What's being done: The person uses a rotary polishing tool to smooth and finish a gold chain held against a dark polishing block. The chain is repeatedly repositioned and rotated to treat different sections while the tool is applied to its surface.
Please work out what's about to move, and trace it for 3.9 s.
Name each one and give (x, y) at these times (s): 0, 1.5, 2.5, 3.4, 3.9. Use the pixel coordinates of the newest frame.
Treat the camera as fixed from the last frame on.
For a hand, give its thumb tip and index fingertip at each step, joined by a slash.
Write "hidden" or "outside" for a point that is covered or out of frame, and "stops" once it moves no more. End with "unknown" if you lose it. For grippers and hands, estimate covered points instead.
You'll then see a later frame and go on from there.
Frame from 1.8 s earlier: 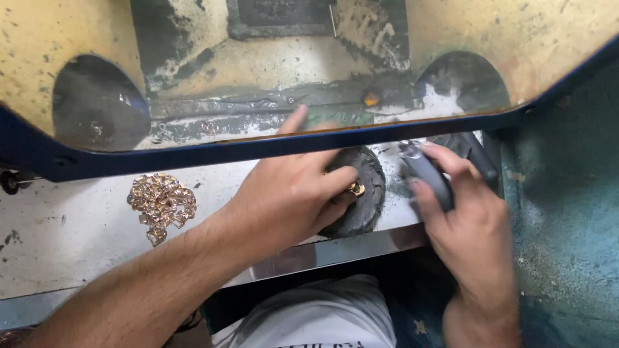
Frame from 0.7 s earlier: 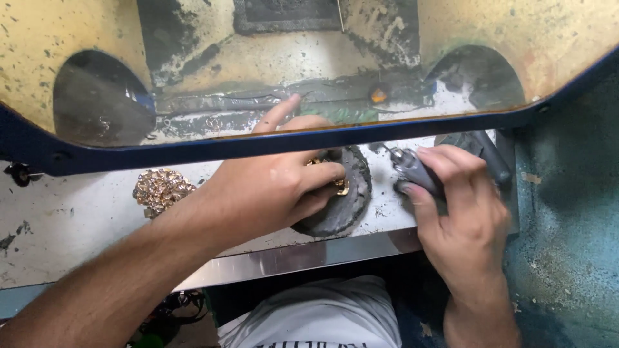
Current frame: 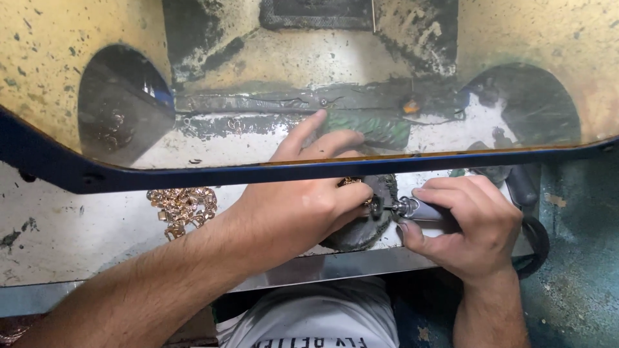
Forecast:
gray rotary polishing handpiece: (431, 213) (433, 212) (439, 221) (436, 211) (452, 216)
gold link chain: (360, 194) (362, 201) (360, 202) (372, 203) (369, 199)
left hand: (367, 197)/(347, 199) (357, 206)/(353, 199) (361, 210)/(374, 201) (374, 203)/(366, 188) (365, 211)/(369, 197)
right hand: (398, 218)/(417, 192) (398, 216)/(416, 192) (402, 219)/(422, 204) (402, 209)/(416, 191) (420, 223)/(437, 193)

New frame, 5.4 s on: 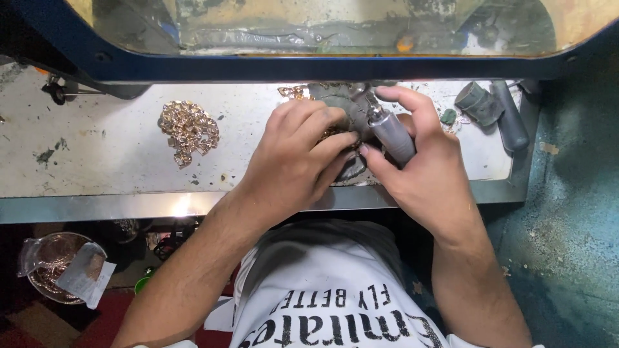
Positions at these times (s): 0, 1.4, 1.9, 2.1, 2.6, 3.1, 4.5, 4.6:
gray rotary polishing handpiece: (392, 135) (410, 161) (413, 161) (412, 160) (412, 156) (413, 157) (429, 173) (429, 176)
gold link chain: (344, 140) (353, 144) (346, 144) (343, 143) (352, 147) (352, 143) (354, 162) (355, 167)
left hand: (349, 150)/(352, 140) (352, 149)/(350, 135) (353, 148)/(351, 138) (351, 146)/(348, 136) (342, 146)/(337, 142) (346, 145)/(346, 139) (341, 172)/(341, 159) (341, 174)/(340, 165)
right hand: (367, 151)/(379, 94) (387, 163)/(411, 147) (385, 168)/(407, 147) (383, 170)/(405, 146) (386, 165)/(406, 146) (384, 166)/(407, 145) (381, 177)/(396, 151) (381, 180)/(397, 153)

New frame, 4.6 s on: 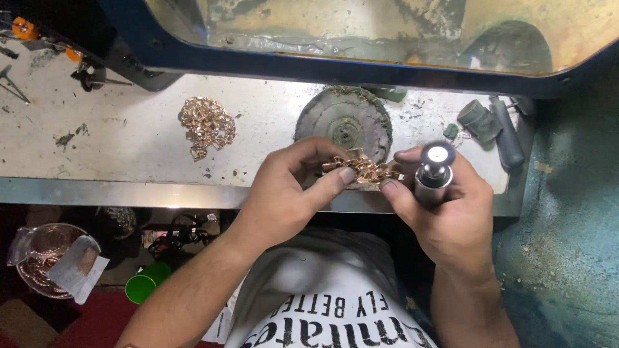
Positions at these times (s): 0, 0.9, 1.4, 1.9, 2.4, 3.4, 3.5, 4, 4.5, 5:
gray rotary polishing handpiece: (432, 182) (447, 172) (404, 148) (426, 137) (421, 163) (417, 168) (418, 169) (420, 167) (423, 169) (411, 153)
gold link chain: (364, 169) (369, 179) (355, 150) (364, 155) (359, 150) stops
left hand: (351, 173)/(351, 165) (378, 204)/(381, 128) (362, 169)/(353, 154) (360, 159)/(360, 149) (361, 154)/(364, 146) (350, 155)/(362, 150) (350, 147)/(361, 146) (358, 155)/(359, 139) (354, 157)/(370, 146) (368, 147)/(355, 143)
right hand: (387, 184)/(403, 159) (390, 181)/(411, 158) (378, 157)/(400, 130) (406, 135)/(433, 119) (407, 165)/(425, 149) (395, 173)/(412, 156) (396, 172)/(413, 155) (398, 167)/(416, 151) (399, 168)/(418, 153) (377, 165)/(393, 130)

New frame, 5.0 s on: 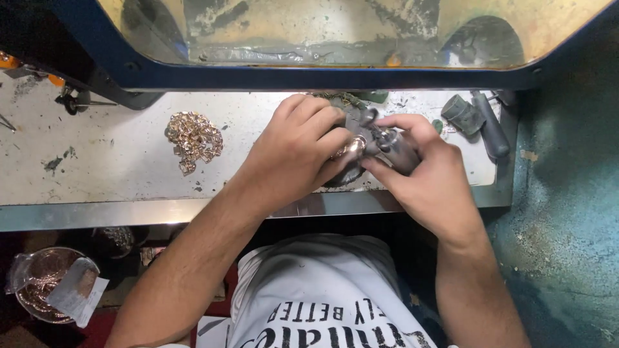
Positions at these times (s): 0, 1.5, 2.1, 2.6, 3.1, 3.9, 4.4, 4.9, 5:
gray rotary polishing handpiece: (399, 150) (430, 125) (407, 175) (406, 173) (422, 157) (405, 167) (409, 166) stops
left hand: (355, 147)/(342, 144) (351, 149)/(352, 135) (349, 152)/(352, 137) (340, 160)/(353, 143) (342, 161)/(360, 144) (348, 152)/(357, 139) (348, 155)/(357, 137) (345, 156)/(362, 140) (350, 154)/(358, 141)
right hand: (366, 164)/(379, 128) (408, 124)/(438, 105) (388, 183)/(403, 164) (386, 184)/(401, 164) (405, 160)/(424, 141) (380, 172)/(401, 152) (383, 169)/(404, 152) (390, 172)/(416, 152) (386, 168)/(409, 152)

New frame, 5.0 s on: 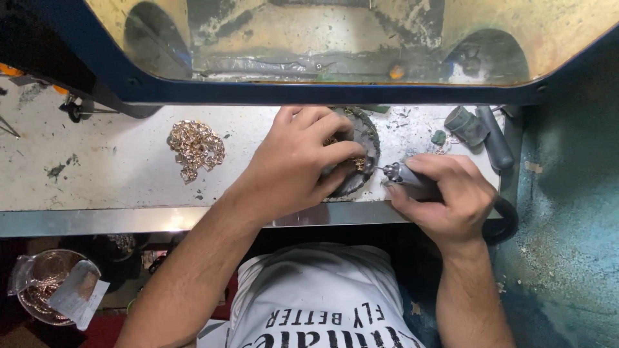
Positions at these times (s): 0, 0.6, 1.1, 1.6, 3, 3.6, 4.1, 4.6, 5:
gray rotary polishing handpiece: (415, 180) (433, 174) (442, 192) (443, 194) (433, 183) (381, 162) (391, 165) (421, 135) (418, 172)
gold link chain: (352, 158) (350, 158) (344, 158) (372, 192) (347, 181) (332, 157) (335, 159) (344, 156) (341, 152)
left hand: (352, 165)/(360, 153) (352, 176)/(371, 130) (350, 164)/(351, 153) (359, 197)/(354, 186) (371, 201)/(376, 177) (337, 178)/(340, 163) (349, 175)/(342, 170) (346, 171)/(354, 161) (341, 174)/(354, 158)
right hand: (388, 180)/(411, 164) (408, 176)/(439, 156) (389, 202)/(424, 167) (403, 193)/(414, 173) (388, 190)/(404, 160) (359, 173)/(372, 143) (358, 176)/(398, 139) (398, 134)/(425, 117) (401, 170)/(421, 157)

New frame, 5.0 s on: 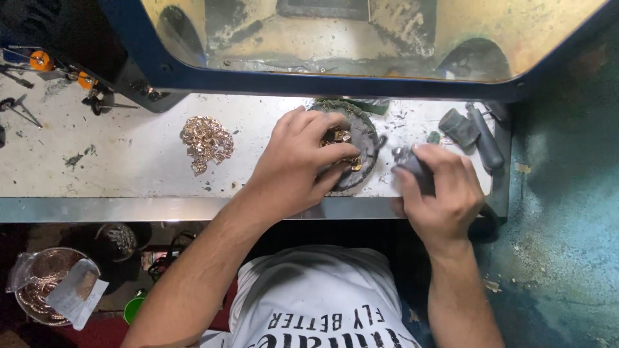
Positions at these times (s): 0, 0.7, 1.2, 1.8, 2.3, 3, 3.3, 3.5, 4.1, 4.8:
gray rotary polishing handpiece: (415, 166) (406, 181) (404, 174) (408, 170) (406, 156) (390, 136) (413, 139) (418, 132) (406, 183) (407, 180)
left hand: (343, 168)/(355, 152) (346, 167)/(353, 155) (347, 159)/(356, 154) (352, 162)/(348, 150) (351, 158)/(347, 141) (348, 162)/(355, 140) (350, 158)/(350, 144) (349, 158)/(352, 145) (350, 160)/(350, 142) (343, 161)/(353, 148)
right hand: (399, 164)/(417, 152) (384, 185)/(404, 163) (380, 177)/(396, 158) (386, 167)/(401, 154) (376, 164)/(391, 131) (368, 149)/(383, 112) (392, 141)/(423, 125) (397, 133)/(422, 116) (387, 185)/(406, 168) (388, 183)/(406, 167)

